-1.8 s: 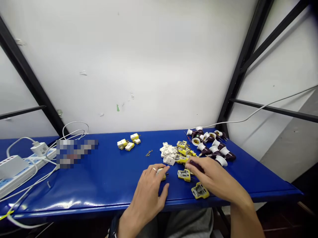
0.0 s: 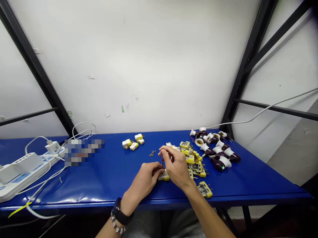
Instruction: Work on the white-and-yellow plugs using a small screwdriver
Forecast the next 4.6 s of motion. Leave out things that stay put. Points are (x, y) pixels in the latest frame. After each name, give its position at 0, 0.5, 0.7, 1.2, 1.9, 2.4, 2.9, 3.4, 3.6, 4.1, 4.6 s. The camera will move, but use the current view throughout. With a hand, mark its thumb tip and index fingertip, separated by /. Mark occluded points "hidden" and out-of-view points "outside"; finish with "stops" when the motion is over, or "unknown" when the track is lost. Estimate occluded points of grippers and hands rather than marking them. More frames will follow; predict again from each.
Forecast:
small dark-handled screwdriver: (163, 160) (161, 158) (163, 159) (165, 157) (169, 159) (179, 155) (182, 155) (189, 151) (195, 148) (203, 147) (199, 147)
white-and-yellow plug: (164, 176) (163, 176) (163, 176) (163, 177) (164, 174) (164, 175) (164, 175) (164, 175) (165, 175) (194, 176) (195, 176)
white plug cover: hidden hidden hidden hidden hidden (150, 157) (153, 151) (167, 156) hidden hidden hidden
left hand: (162, 169)/(166, 174) (163, 166)/(166, 168) (163, 166)/(166, 169) (164, 168)/(167, 168) (163, 178)/(164, 171) (151, 153)/(150, 161) (154, 147)/(154, 150) (168, 157)/(168, 153) (167, 182)/(168, 171) (196, 182)/(194, 174) (207, 201)/(201, 181)
right hand: (162, 150)/(158, 153) (161, 150)/(157, 154) (160, 150)/(158, 151) (161, 150)/(155, 152) (172, 148)/(168, 149) (185, 146)/(180, 145) (186, 145)/(180, 145) (191, 145)/(184, 146) (197, 145)/(190, 145) (205, 145)/(198, 145) (200, 146)/(194, 147)

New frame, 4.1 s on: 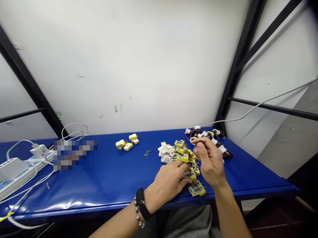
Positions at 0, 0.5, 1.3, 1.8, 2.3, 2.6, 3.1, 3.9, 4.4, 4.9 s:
small dark-handled screwdriver: (197, 145) (194, 146) (194, 144) (187, 145) (185, 146) (183, 147) (170, 147) (139, 145) (141, 147) (139, 147)
white-and-yellow plug: (188, 175) (189, 175) (177, 172) (177, 172) (177, 172) (177, 172) hidden hidden hidden hidden
white-and-yellow plug: (128, 147) (128, 147) (128, 147) (128, 147) (128, 147) (130, 144) (131, 147) (139, 162) stops
left hand: (191, 180)/(189, 172) (201, 198)/(196, 179) (193, 200)/(196, 196) unknown
right hand: (199, 143)/(192, 144) (194, 144)/(189, 146) (194, 142)/(189, 142) (187, 144)/(182, 143) (187, 144)/(185, 141) (183, 145)/(181, 143) (166, 142)/(164, 144) (135, 141)/(135, 145) (134, 143)/(133, 142) (136, 141)/(133, 142)

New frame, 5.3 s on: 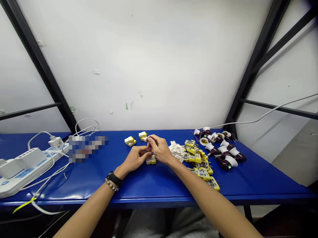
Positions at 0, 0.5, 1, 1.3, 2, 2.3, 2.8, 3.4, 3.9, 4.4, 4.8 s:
small dark-handled screwdriver: (150, 145) (150, 145) (150, 145) (150, 145) (152, 144) (153, 143) (151, 144) (152, 144) (153, 144) (163, 135) (161, 136)
right hand: (148, 138)/(145, 143) (148, 138)/(144, 140) (147, 140)/(144, 140) (148, 139)/(146, 145) (147, 140)/(148, 141) (147, 141)/(146, 140) (147, 140)/(147, 142) (147, 141)/(145, 140) (149, 138)/(149, 140) (165, 125)/(164, 130) (162, 127)/(161, 132)

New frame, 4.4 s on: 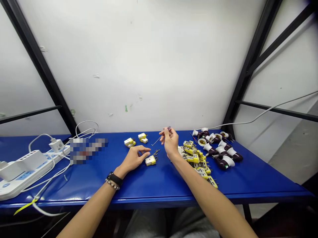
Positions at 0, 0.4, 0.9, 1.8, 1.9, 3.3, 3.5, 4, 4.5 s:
small dark-handled screwdriver: (161, 136) (160, 137) (156, 143) (171, 131) (185, 127) (181, 132) (167, 146) (162, 157) (160, 156)
white-and-yellow plug: (151, 160) (151, 160) (150, 161) (164, 136) (178, 133) hidden hidden hidden hidden
white-and-yellow plug: (129, 142) (129, 142) (129, 142) (129, 142) (129, 142) (136, 148) (156, 167) (159, 170) (159, 170)
white plug cover: hidden hidden hidden (152, 146) (169, 156) hidden hidden hidden hidden
left hand: (150, 152)/(152, 151) (151, 151)/(152, 151) (152, 161)/(151, 157) (154, 149)/(155, 143) (168, 160)/(170, 153) (137, 150)/(137, 145) (153, 170)/(156, 163) (156, 174)/(158, 167) (156, 163)/(161, 162)
right hand: (163, 127)/(162, 132) (161, 128)/(160, 134) (152, 140)/(153, 143) (161, 140)/(166, 136) (176, 138)/(182, 136) (175, 132)/(175, 138) (163, 141)/(162, 141) (157, 151)/(156, 154) (157, 151)/(155, 153)

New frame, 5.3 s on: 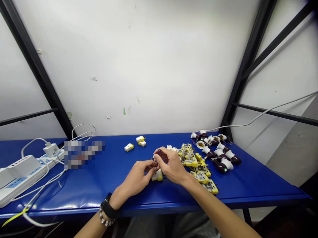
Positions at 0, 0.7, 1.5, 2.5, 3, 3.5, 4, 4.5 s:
small dark-handled screwdriver: (159, 159) (159, 158) (155, 157) (163, 152) (170, 148) (186, 157) (200, 165) (196, 172)
white-and-yellow plug: (158, 175) (157, 175) (157, 175) (157, 177) (156, 177) (156, 177) (190, 166) (191, 172)
white plug cover: hidden hidden hidden hidden hidden (155, 176) (173, 162) (175, 163)
left hand: (157, 166)/(160, 172) (155, 168)/(157, 172) (156, 167)/(158, 171) (158, 171)/(160, 168) (152, 157)/(153, 156) (156, 182)/(158, 174) (169, 165)/(173, 158) (147, 155)/(148, 150)
right hand: (155, 155)/(154, 158) (153, 157)/(151, 153) (152, 152)/(147, 151) (160, 146)/(155, 146) (170, 142)/(165, 143) (159, 186)/(160, 175) (192, 172)/(192, 163) (192, 176)/(194, 172)

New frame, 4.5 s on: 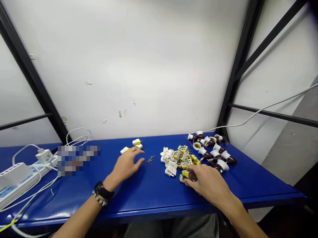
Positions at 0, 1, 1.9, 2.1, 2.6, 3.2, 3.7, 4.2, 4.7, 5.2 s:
small dark-handled screwdriver: (192, 175) (160, 168) (159, 164) (160, 163) (156, 164) (158, 161) (158, 165) (166, 159) (164, 165) (161, 163)
white-and-yellow plug: (124, 151) (157, 181) (157, 181) (157, 181) stops
left hand: (143, 158)/(144, 153) (151, 185)/(155, 182) (157, 173)/(160, 178) (158, 173)/(157, 177) (159, 173)/(159, 175) (160, 173)/(160, 176) (161, 175)/(158, 176) (157, 185)/(159, 177) (156, 184)/(160, 175) (159, 173)/(161, 179)
right hand: (189, 178)/(190, 175) (157, 158)/(158, 169) (154, 160)/(153, 163) (153, 159)/(151, 158) (152, 158)/(149, 160) (152, 157)/(149, 150) (155, 159)/(151, 157) (164, 152)/(162, 154) (163, 155)/(161, 157) (154, 162)/(149, 157)

